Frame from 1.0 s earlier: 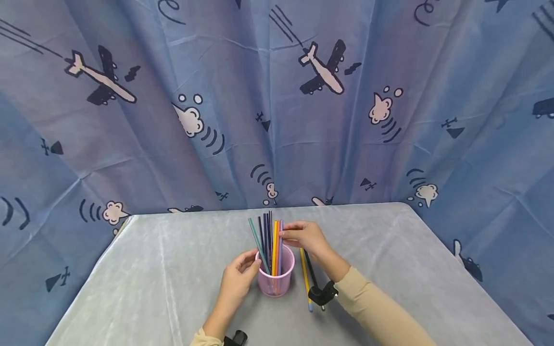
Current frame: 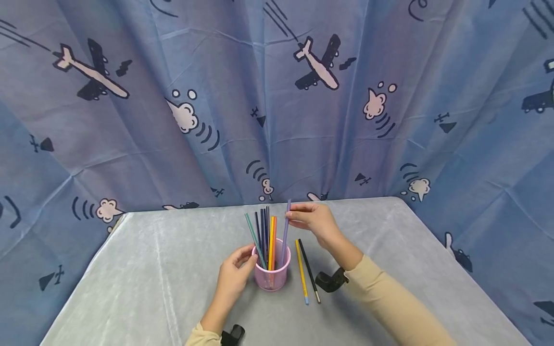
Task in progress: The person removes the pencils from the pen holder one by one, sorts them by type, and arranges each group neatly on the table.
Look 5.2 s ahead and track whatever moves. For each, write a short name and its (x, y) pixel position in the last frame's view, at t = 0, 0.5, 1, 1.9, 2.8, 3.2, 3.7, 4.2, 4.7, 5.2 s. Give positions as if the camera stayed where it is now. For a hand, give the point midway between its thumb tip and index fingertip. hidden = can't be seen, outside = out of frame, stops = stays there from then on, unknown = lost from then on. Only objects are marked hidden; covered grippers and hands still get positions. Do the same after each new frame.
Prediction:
purple pencil: (285, 235) (290, 227) (300, 222) (317, 239) (323, 256) (322, 262) (320, 266) stops
right hand: (296, 211) (303, 202) (312, 196) (326, 212) (328, 230) (325, 236) (324, 242) (323, 244) (323, 246) (322, 232)

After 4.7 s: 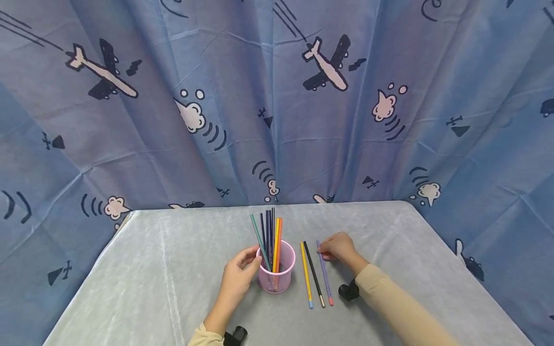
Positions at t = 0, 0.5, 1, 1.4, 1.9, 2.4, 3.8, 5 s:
orange pencil: (279, 253) (279, 253) (279, 253) (279, 253) (279, 253) (278, 253) (284, 244) (294, 230)
right hand: (328, 249) (328, 235) (312, 230) (303, 228) (295, 228) (290, 227) (295, 217) (308, 201)

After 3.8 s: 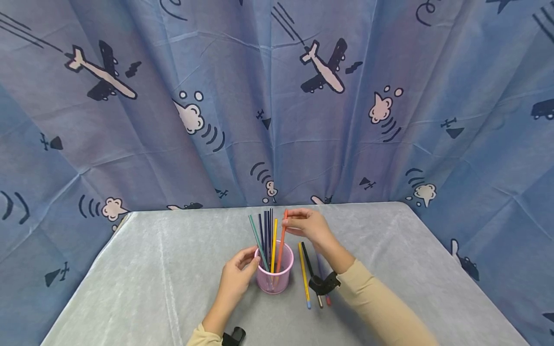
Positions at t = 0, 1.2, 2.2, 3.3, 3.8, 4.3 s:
orange pencil: (282, 244) (292, 229) (319, 238) (333, 260) (332, 262) (330, 266)
right hand: (293, 218) (306, 201) (329, 208) (336, 233) (336, 236) (333, 240)

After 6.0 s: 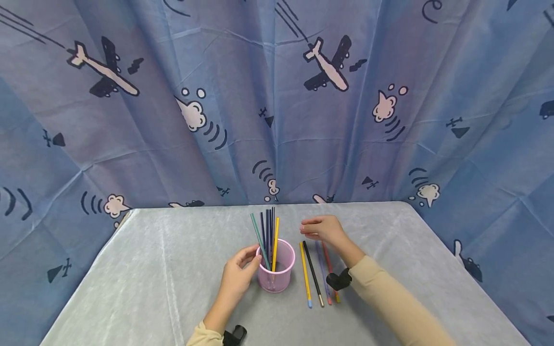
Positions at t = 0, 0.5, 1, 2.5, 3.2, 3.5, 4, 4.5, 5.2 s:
yellow pencil with blue eraser: (275, 252) (275, 252) (275, 252) (285, 235) (306, 220) (318, 224) (335, 239) (343, 250) (346, 262)
right hand: (311, 224) (293, 222) (287, 223) (299, 205) (319, 192) (329, 195) (341, 206) (348, 218) (347, 231)

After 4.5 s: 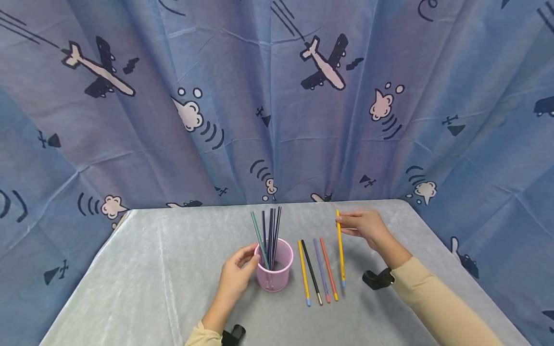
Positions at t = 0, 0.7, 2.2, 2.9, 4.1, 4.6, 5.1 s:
yellow pencil with blue eraser: (340, 249) (343, 261) (336, 269) (339, 264) stops
right hand: (346, 217) (345, 230) (338, 243) (339, 231) (303, 245) (298, 249) (298, 249)

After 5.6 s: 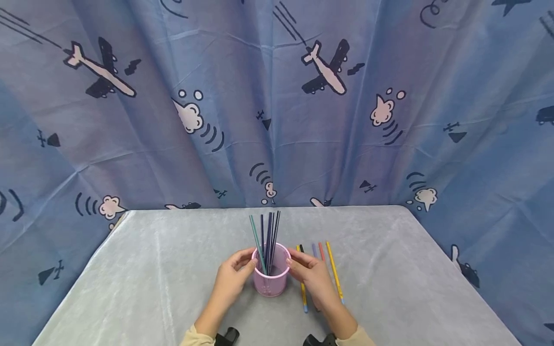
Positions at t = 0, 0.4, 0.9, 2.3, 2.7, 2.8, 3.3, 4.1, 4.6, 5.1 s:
teal pencil: (259, 247) (259, 247) (259, 247) (252, 231) (244, 224) (242, 224) (240, 235) (236, 256) (236, 269) (236, 275)
left hand: (266, 254) (265, 248) (264, 233) (258, 208) (248, 198) (247, 198) (247, 207) (249, 226) (251, 239) (251, 247)

